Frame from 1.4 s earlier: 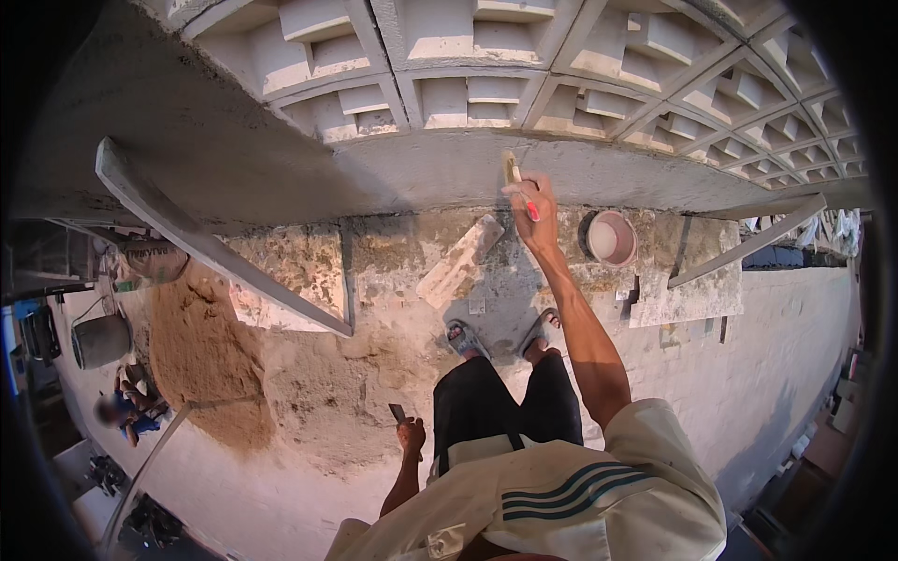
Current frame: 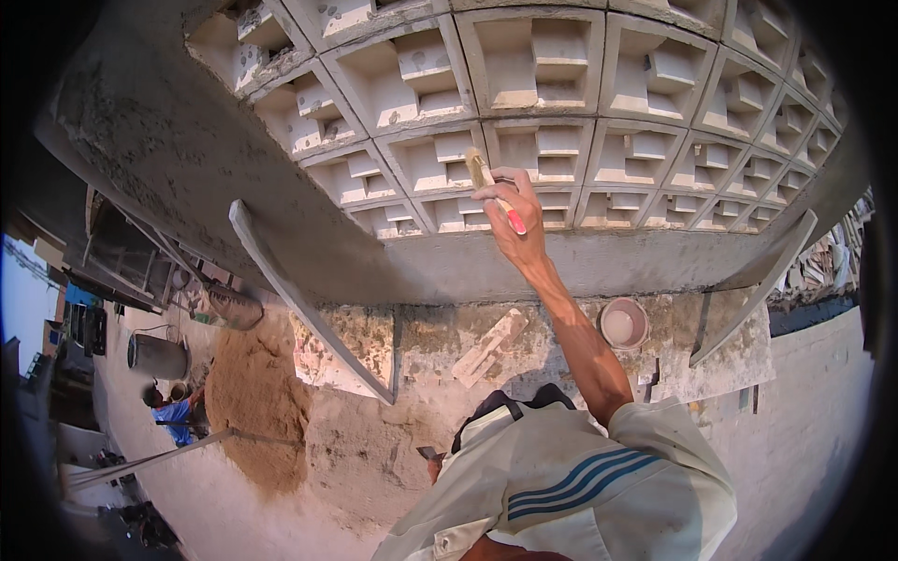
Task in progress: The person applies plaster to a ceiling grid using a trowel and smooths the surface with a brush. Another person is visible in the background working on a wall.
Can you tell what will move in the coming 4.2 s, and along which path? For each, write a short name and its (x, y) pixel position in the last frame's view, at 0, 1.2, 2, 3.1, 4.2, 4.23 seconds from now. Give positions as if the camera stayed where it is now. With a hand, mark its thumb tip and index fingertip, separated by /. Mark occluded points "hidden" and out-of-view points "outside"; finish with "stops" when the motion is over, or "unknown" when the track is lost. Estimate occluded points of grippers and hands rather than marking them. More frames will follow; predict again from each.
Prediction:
paintbrush with red-tipped handle: (488, 184) (446, 29) (499, 162) (475, 361) (386, 285) (377, 265)
metal scraper trowel with black handle: (429, 456) (441, 453) (419, 401) (450, 379) (571, 113) (574, 82)
left hand: (448, 453)/(449, 456) (454, 446)/(453, 450) (428, 397)/(435, 394) (431, 389)/(463, 373) (396, 263)/(368, 254) (385, 239)/(355, 232)
right hand: (490, 202)/(480, 197) (462, 49)/(447, 44) (496, 196)/(489, 188) (483, 375)/(474, 368) (606, 143)/(597, 106) (607, 112)/(595, 74)

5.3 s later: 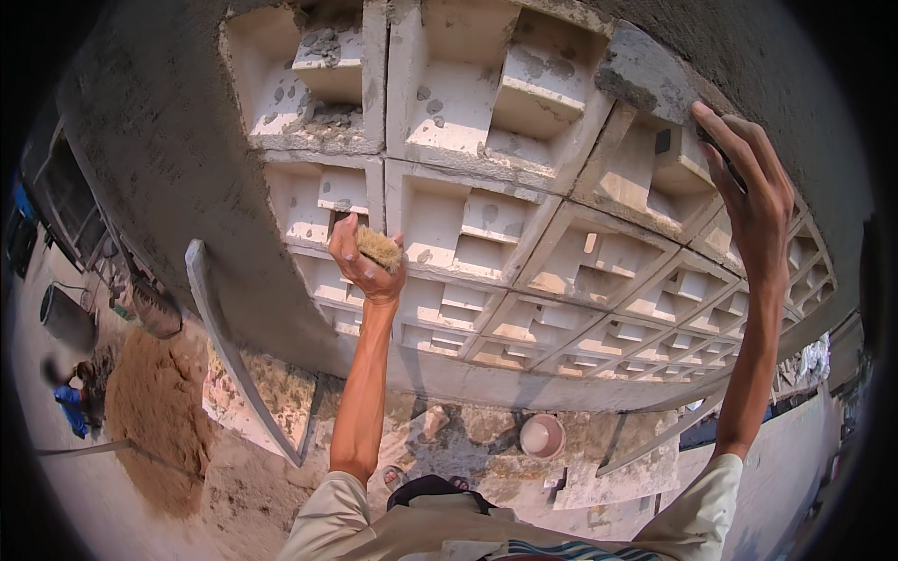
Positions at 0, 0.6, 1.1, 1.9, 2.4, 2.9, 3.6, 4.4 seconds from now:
metal scraper trowel with black handle: (668, 93) (659, 85) (612, 53) (523, 19) (495, 11) (495, 11) (468, 43) (526, 33)
left hand: (397, 226)/(352, 218) (391, 229)/(353, 219) (400, 229)/(355, 219) (411, 227)/(360, 216) stops
right hand: (709, 153)/(698, 110) (701, 145)/(686, 98) (673, 121)/(646, 70) (606, 79)/(555, 25) (573, 66)/(515, 13) (570, 69)/(515, 15) (555, 104)/(494, 52) (593, 97)/(554, 38)

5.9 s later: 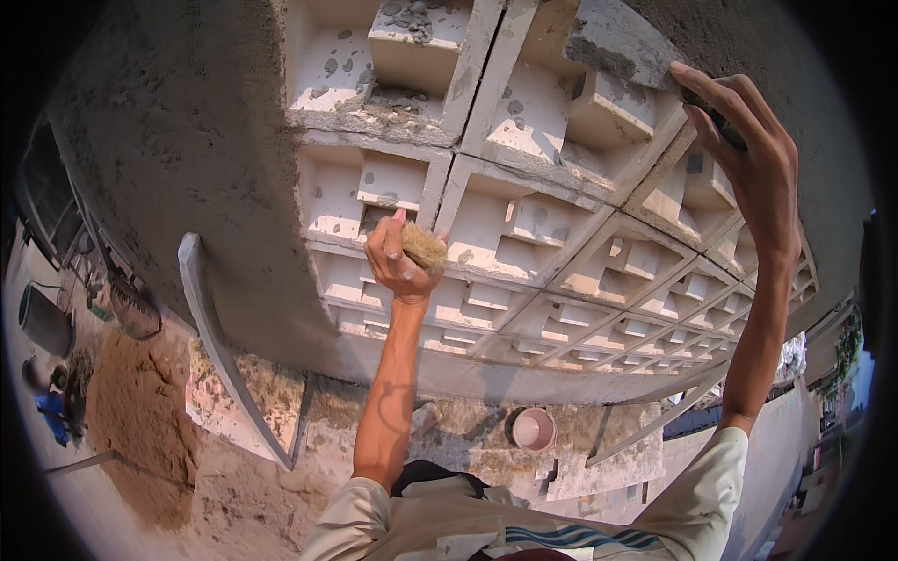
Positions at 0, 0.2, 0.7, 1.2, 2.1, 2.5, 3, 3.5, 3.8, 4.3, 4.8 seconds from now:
metal scraper trowel with black handle: (641, 55) (639, 53) (638, 54) (657, 70) (607, 36) (659, 77) (654, 71) (701, 112) (699, 111) (709, 130) (727, 141)
left hand: (447, 227)/(398, 214) (447, 228)/(400, 214) (445, 227)/(401, 214) (449, 227)/(403, 212) (448, 229)/(400, 214) (445, 228)/(401, 216) (438, 229)/(396, 215) (434, 229)/(394, 216) (433, 228)/(395, 216) stops
right hand: (690, 122)/(676, 72) (689, 124)/(677, 74) (687, 121)/(671, 72) (696, 133)/(684, 82) (661, 100)/(638, 46) (696, 143)/(687, 92) (686, 134)/(680, 87) (725, 173)/(727, 129) (719, 168)/(721, 123) (733, 189)/(738, 154) (738, 194)/(743, 157)

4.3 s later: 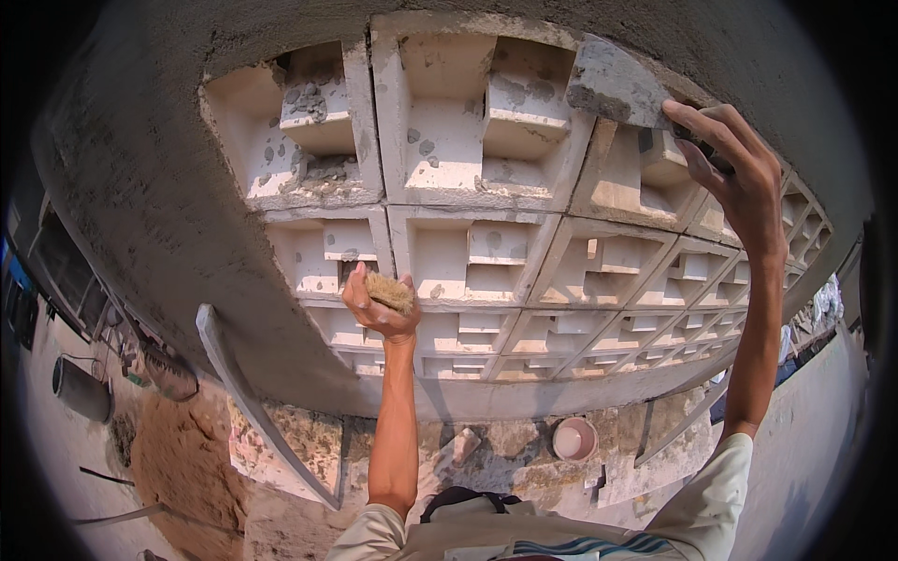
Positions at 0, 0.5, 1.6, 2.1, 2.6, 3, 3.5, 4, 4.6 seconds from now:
metal scraper trowel with black handle: (637, 95) (661, 101) (558, 154) (544, 129) (536, 86) (541, 111) (538, 119) (537, 83) (526, 156)
left hand: (404, 271)/(362, 269) (400, 273)/(361, 270) (411, 269)/(365, 266) stops
right hand: (687, 152)/(673, 110) (695, 154)/(681, 111) (592, 235)/(580, 179) (566, 185)/(565, 147) (556, 146)/(562, 113) (565, 162)/(570, 128) (562, 177)/(565, 141) (552, 119)/(562, 90) (534, 246)/(534, 197)

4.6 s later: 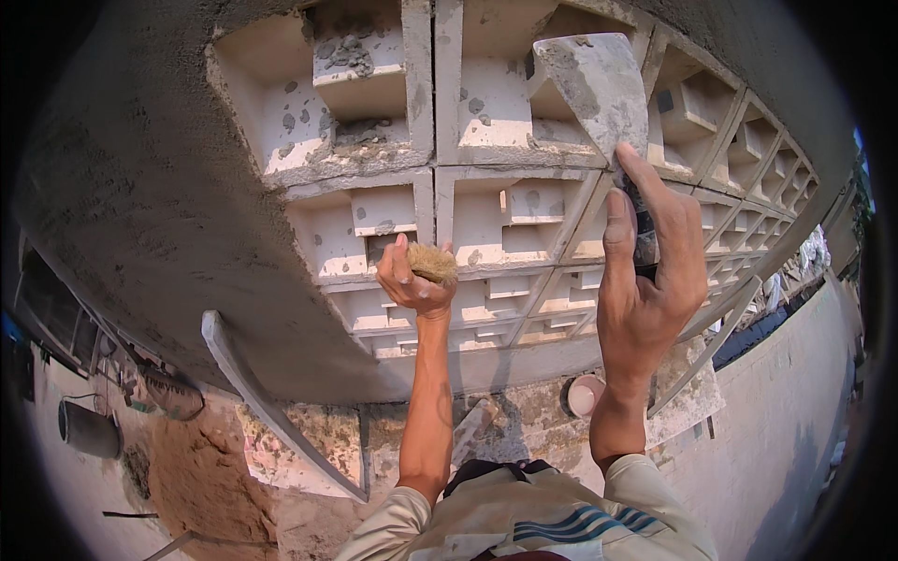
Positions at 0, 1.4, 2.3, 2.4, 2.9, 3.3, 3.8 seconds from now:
metal scraper trowel with black handle: (606, 112) (555, 37) (516, 76) (532, 85) (526, 178) (509, 151) (501, 107)
right hand: (613, 197)/(621, 150) (592, 76)/(588, 27) (563, 133)/(556, 83) (583, 147)/(577, 103) (546, 242)/(544, 199) (522, 207)/(514, 164) (509, 142)/(509, 107)

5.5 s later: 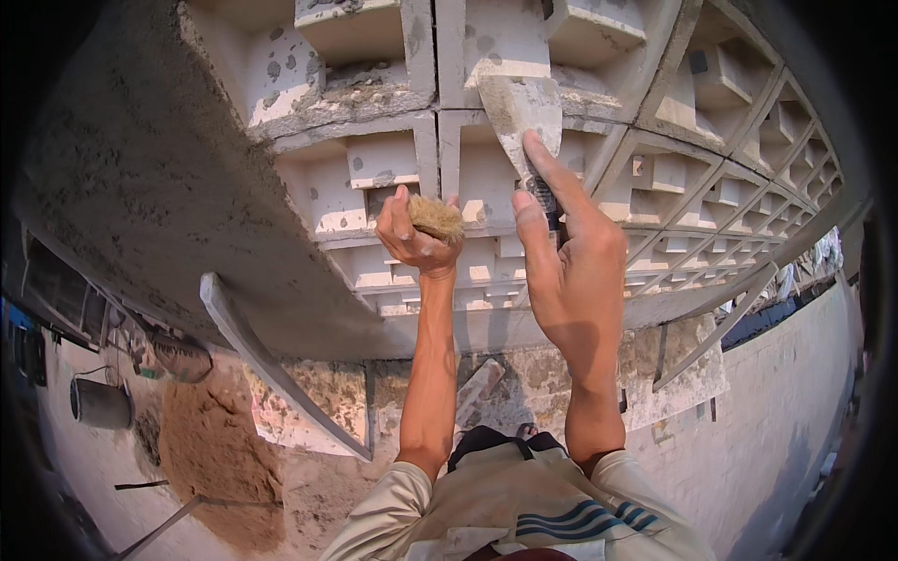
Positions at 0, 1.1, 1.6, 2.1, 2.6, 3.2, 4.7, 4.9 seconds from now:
paintbrush with red-tipped handle: (434, 217) (437, 218) (436, 216) (441, 215) (444, 214) (446, 211) stops
metal scraper trowel with black handle: (526, 128) (633, 47) (625, 104) (556, 69) (585, 15) hidden hidden hidden
left hand: (457, 191)/(402, 192) (455, 192)/(401, 191) (451, 191)/(397, 190) (461, 190)/(406, 188) (467, 190)/(410, 186) (469, 188)/(415, 183) stops
right hand: (531, 210)/(537, 154) (658, 111)/(649, 70) (662, 151)/(649, 108) (604, 142)/(593, 96) (627, 33)/(603, 7) outside unknown

